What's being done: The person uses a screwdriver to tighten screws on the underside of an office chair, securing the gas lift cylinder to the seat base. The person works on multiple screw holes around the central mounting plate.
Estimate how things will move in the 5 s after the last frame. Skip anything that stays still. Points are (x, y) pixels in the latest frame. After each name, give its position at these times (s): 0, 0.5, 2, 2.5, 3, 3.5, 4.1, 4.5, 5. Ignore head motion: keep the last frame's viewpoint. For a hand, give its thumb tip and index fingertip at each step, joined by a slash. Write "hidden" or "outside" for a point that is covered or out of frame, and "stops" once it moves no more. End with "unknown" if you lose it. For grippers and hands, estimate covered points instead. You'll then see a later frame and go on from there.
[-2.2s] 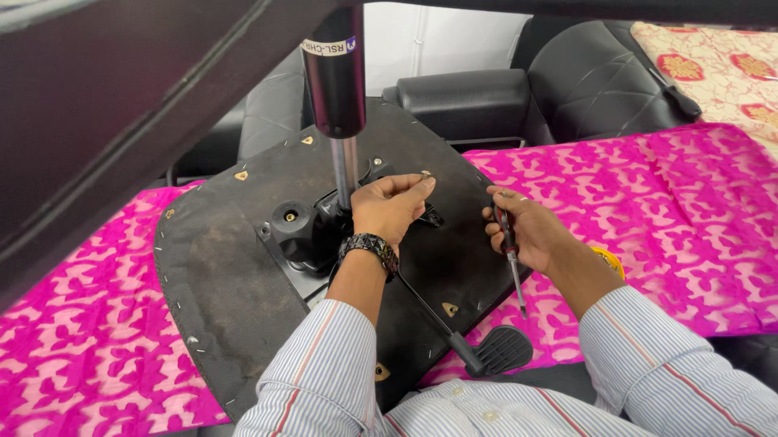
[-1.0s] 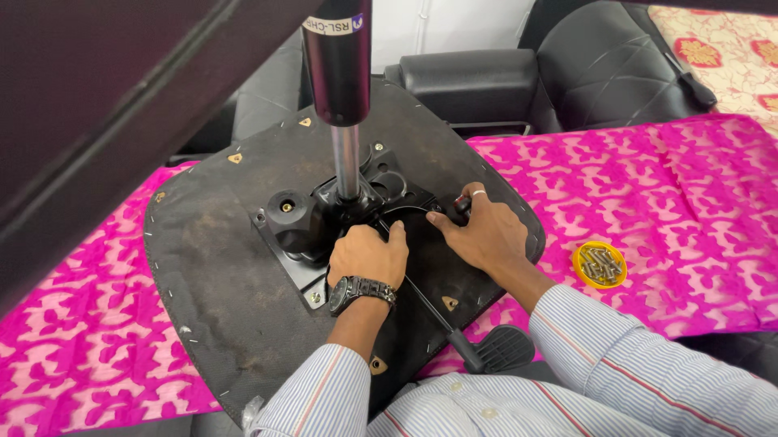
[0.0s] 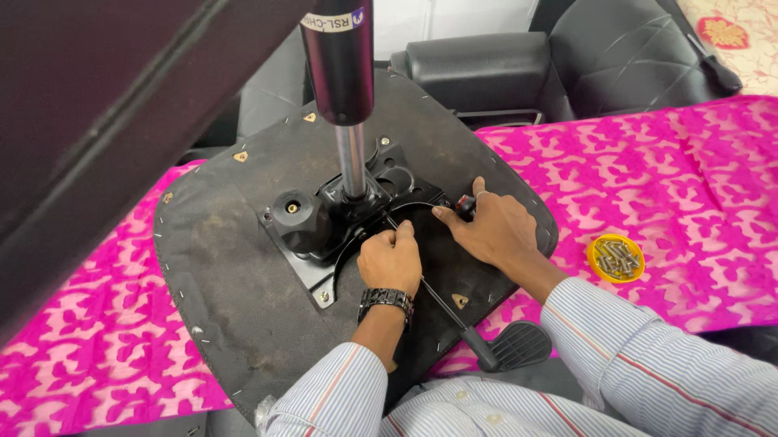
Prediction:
red and black screwdriver: (466, 208) (473, 206) (525, 259) (528, 264) stops
left hand: (406, 223)/(408, 257) (405, 225)/(391, 237) (427, 197)/(429, 202) (439, 199)/(431, 201) (437, 203)/(436, 203) (444, 205)/(437, 203) stops
right hand: (436, 213)/(479, 187) (446, 217)/(478, 176) (489, 219)/(490, 210) stops

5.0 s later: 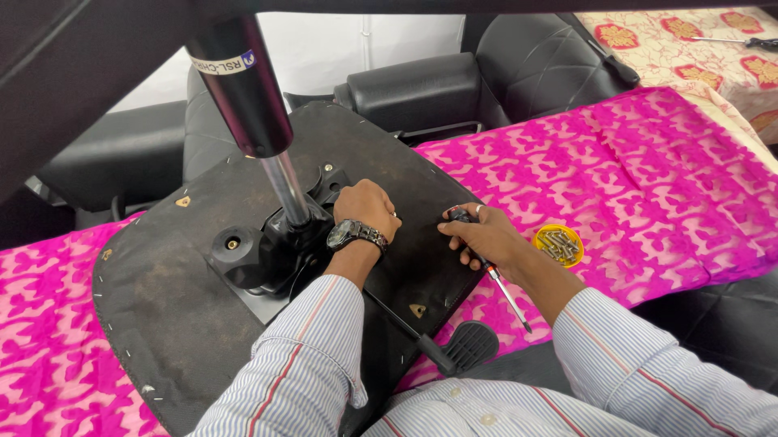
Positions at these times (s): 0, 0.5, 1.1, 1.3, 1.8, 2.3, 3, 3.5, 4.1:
red and black screwdriver: (487, 265) (488, 266) (489, 266) (490, 266) (487, 266) (487, 265) (471, 208) (420, 164) (404, 163)
left hand: (397, 220)/(388, 218) (380, 212)/(379, 210) (391, 215)/(385, 214) (390, 213)/(379, 211) (398, 217)/(383, 215) stops
right hand: (443, 226)/(446, 220) (444, 226)/(445, 220) (444, 226)/(446, 221) (444, 226)/(446, 221) (443, 226)/(446, 223) (439, 227)/(444, 224) (463, 191)/(481, 153) (416, 152)/(441, 120) (398, 158)/(411, 98)

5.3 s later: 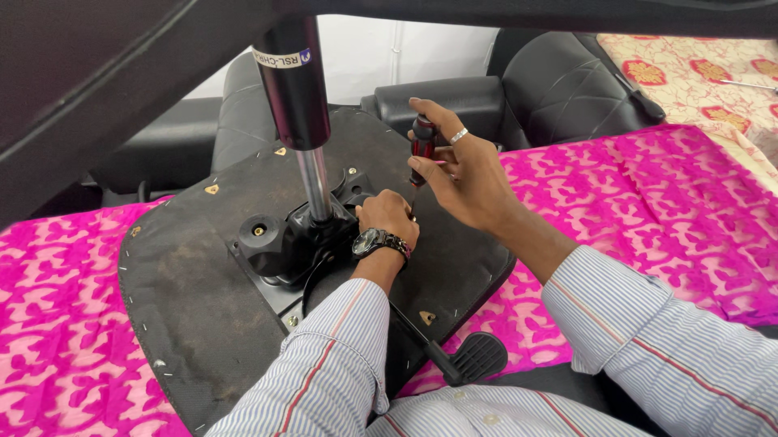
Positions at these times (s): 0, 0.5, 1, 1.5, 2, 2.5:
right hand: (415, 164)/(419, 102) (428, 154)/(435, 101) (424, 159)/(431, 103) (414, 163)/(423, 106) (407, 169)/(422, 116) (412, 169)/(420, 117)

